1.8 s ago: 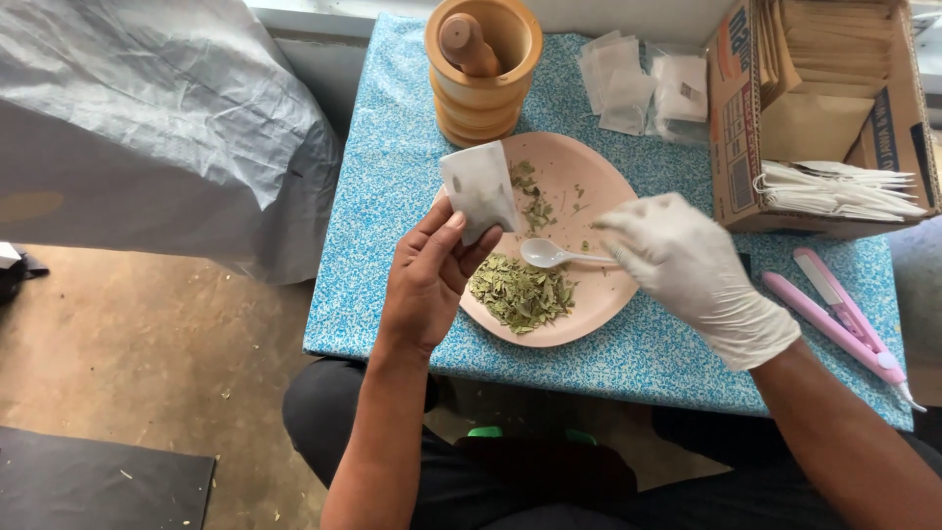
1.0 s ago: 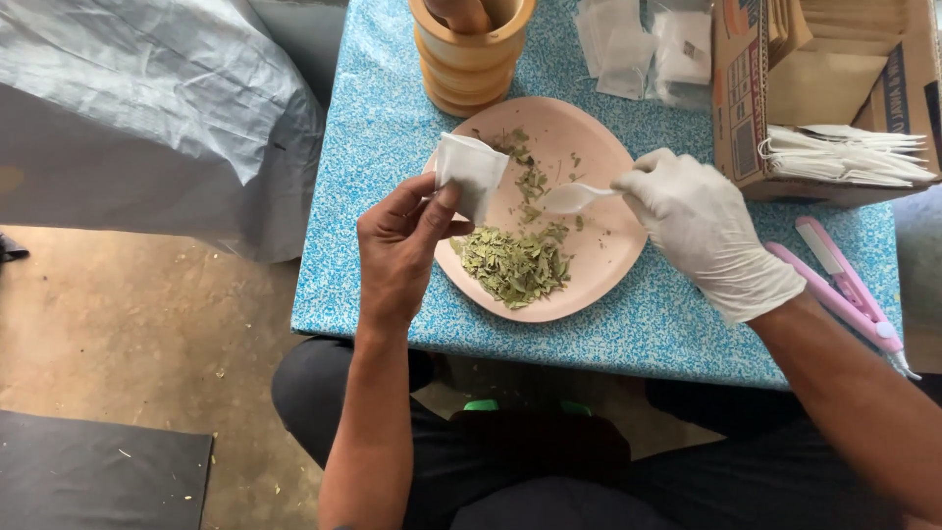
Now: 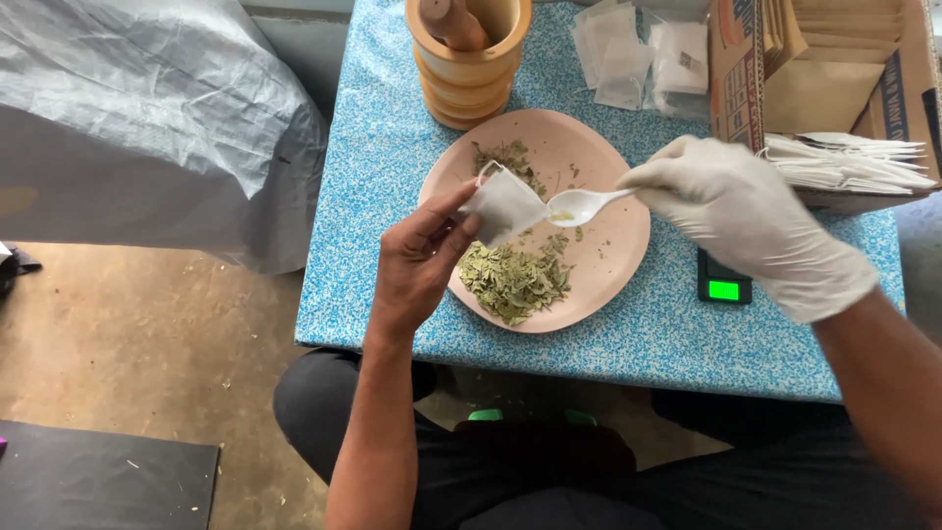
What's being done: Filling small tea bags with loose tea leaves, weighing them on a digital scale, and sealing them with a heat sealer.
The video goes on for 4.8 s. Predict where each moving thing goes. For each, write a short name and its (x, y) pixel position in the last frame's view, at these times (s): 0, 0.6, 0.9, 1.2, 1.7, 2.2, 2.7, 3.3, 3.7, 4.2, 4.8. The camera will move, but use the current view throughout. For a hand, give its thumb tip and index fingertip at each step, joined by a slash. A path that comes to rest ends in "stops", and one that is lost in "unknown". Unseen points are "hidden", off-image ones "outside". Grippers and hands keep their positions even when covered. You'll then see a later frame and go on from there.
white tea bag with string: (503, 205) (518, 224) (525, 224) (433, 176) (375, 170) (420, 191) (438, 201) (467, 211) (503, 230) (510, 238) (510, 228)
white plastic spoon: (595, 202) (604, 182) (577, 181) (599, 146) (526, 291) (623, 211) (579, 225) (594, 202) (595, 193) (580, 196) (586, 175)
left hand: (476, 228)/(474, 183) (487, 232)/(492, 191) (498, 240)/(500, 190) (411, 195)/(405, 165) (354, 184)/(356, 164) (391, 195)/(398, 178) (408, 200)/(417, 185) (436, 209)/(448, 200) (478, 223)/(492, 215) (501, 237)/(504, 216) (488, 224)/(506, 206)
right hand: (636, 195)/(617, 183) (659, 174)/(638, 162) (639, 117)/(643, 162) (642, 142)/(640, 114) (566, 278)/(549, 280) (668, 200)/(664, 208) (607, 209)/(605, 215) (627, 196)/(614, 188) (640, 187)/(614, 179) (622, 185)/(594, 180) (637, 176)/(615, 156)

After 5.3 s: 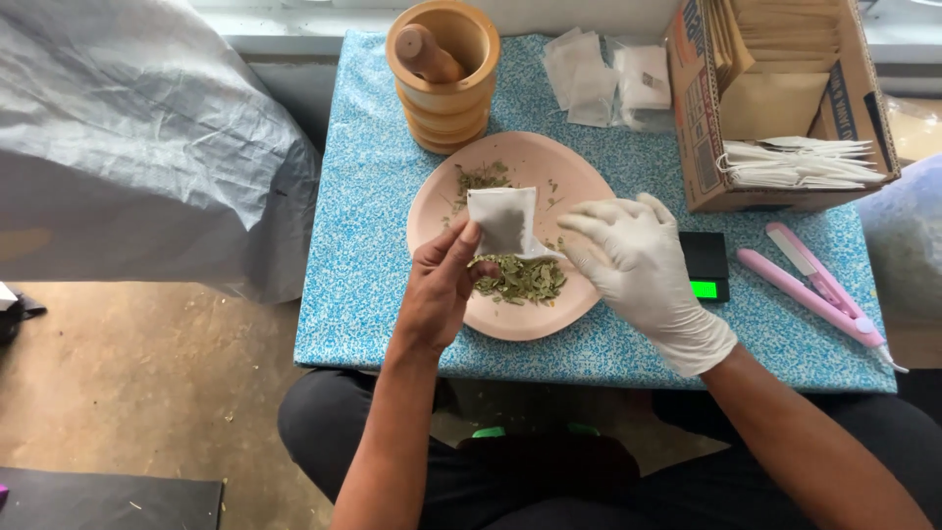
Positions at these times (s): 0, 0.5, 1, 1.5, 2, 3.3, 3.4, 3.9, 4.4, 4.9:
white tea bag with string: (502, 219) (525, 223) (525, 227) (568, 221) (707, 242) (713, 246) (713, 246) (713, 246) (713, 246) (678, 245)
left hand: (471, 229)/(489, 209) (500, 233)/(512, 209) (503, 238)/(512, 218) (527, 245)/(529, 220) (441, 219)/(447, 195) (327, 154)/(350, 156) (322, 156)/(347, 158) (324, 162)/(346, 163) (320, 161)/(343, 163) (316, 162)/(341, 162)
right hand: (565, 241)/(563, 219) (538, 224)/(540, 213) (561, 211)/(554, 193) (593, 229)/(584, 218) (722, 238)/(711, 228) (886, 188)/(863, 197) (864, 197)/(842, 206) (774, 217)/(776, 217) (727, 218)/(731, 210) (659, 273)/(670, 187)

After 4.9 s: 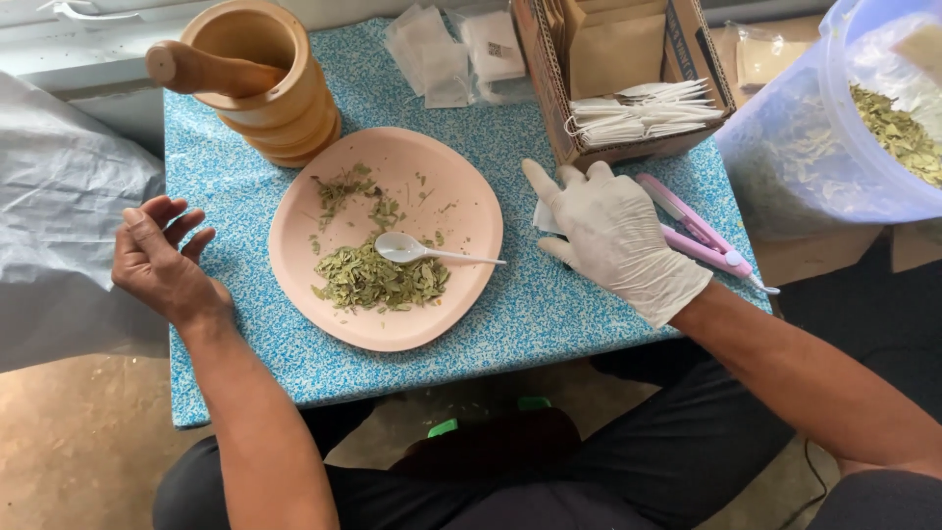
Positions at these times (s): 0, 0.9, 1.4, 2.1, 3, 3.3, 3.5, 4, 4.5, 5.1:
white tea bag with string: (551, 218) (575, 202) (419, 254) (387, 236) (390, 249) (417, 278) (417, 269) (424, 264) (411, 263) (417, 259)
left hand: (128, 211)/(170, 203) (136, 210)/(166, 199) (385, 274)/(439, 234) (392, 265)/(388, 240) (383, 247)/(405, 211) (400, 265)/(437, 244) (379, 244)/(427, 227) (419, 255)/(411, 240) (392, 246)/(419, 247) (424, 297)/(413, 226)
right hand: (542, 248)/(529, 161) (586, 179)/(543, 118) (436, 226)/(432, 208) (426, 233)/(421, 197) (432, 258)/(405, 215) (439, 262)/(413, 249) (440, 253)/(433, 248) (442, 245)/(444, 237) (442, 271)/(427, 225) (436, 251)/(415, 241)

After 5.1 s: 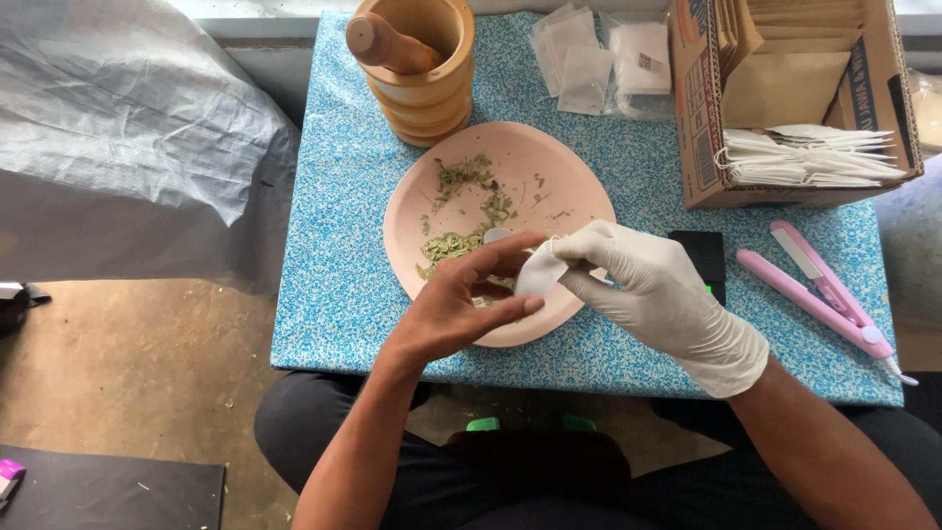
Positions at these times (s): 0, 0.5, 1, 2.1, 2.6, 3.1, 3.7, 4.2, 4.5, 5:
white tea bag with string: (542, 271) (436, 232) (450, 236) (485, 243) (490, 243) (435, 220) (479, 239) (492, 244) (503, 251) (498, 255)
white plastic spoon: (506, 238) (529, 253) (546, 221) (532, 238) (538, 240) (563, 227) (544, 243) (591, 239) (564, 253) (539, 256)
left hand: (540, 309)/(541, 235) (440, 258)/(431, 204) (447, 256)/(448, 209) (452, 257)/(460, 205) (455, 253)/(461, 232) (412, 243)/(401, 239) (455, 258)/(446, 252) (465, 259)/(461, 257) (473, 265)/(471, 259) (475, 265)/(489, 251)
right hand: (561, 267)/(547, 253) (552, 267)/(569, 243) (581, 214)/(587, 214) (549, 250)/(540, 234) (575, 241)/(562, 231) (605, 228)/(589, 218) (578, 253)/(576, 239) (636, 248)/(621, 236) (605, 250)/(582, 241) (565, 260)/(548, 246)

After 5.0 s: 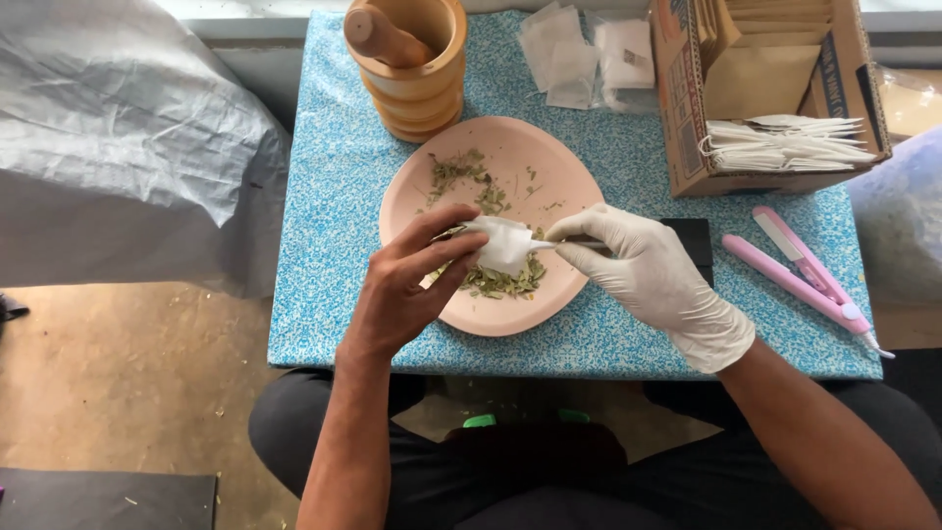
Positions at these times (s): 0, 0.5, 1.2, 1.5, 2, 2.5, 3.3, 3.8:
white tea bag with string: (497, 243) (475, 232) (475, 222) (528, 251) (591, 265) (697, 237) (698, 247) (698, 247)
white plastic spoon: (536, 244) (544, 240) (543, 223) (548, 245) stops
left hand: (475, 253)/(489, 238) (451, 240)/(457, 210) (457, 239)/(450, 212) (508, 267)/(509, 238) (565, 306)/(562, 237) (500, 270)/(480, 197) (436, 240)/(415, 192) (426, 237)/(409, 195)
right hand: (561, 247)/(545, 233) (576, 246)/(562, 232) (566, 236)/(565, 223) (579, 242)/(588, 189) (612, 272)/(605, 259) (696, 256)/(716, 232) (791, 284)/(824, 240) (819, 255)/(798, 237)

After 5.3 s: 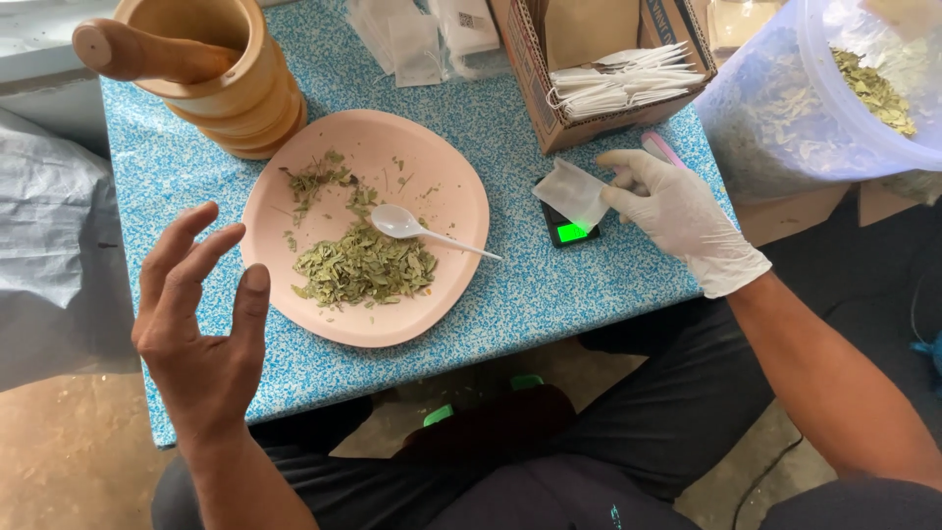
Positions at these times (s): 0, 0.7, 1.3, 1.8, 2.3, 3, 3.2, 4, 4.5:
white tea bag with string: (573, 193) (463, 329) (415, 281) (290, 239) (338, 251) (406, 267) (409, 257) (447, 215) (436, 211)
pink heat sealer: (665, 156) (665, 156) (665, 156) (668, 183) (684, 198) (399, 253) (402, 227) (471, 160) (455, 163)
left hand: (255, 263)/(236, 230) (466, 333)/(464, 341) (419, 293)/(423, 284) (289, 254)/(290, 243) (335, 262)/(352, 236) (388, 276)/(409, 252) (393, 261)/(414, 232) (435, 212)/(455, 195) (424, 216)/(432, 194)
right hand: (607, 192)/(597, 164) (435, 297)/(387, 256) (426, 247)/(429, 249) (657, 213)/(697, 183) (682, 220)/(679, 219) (451, 267)/(421, 224) (451, 250)/(420, 209) (497, 206)/(465, 165) (492, 204)/(463, 169)

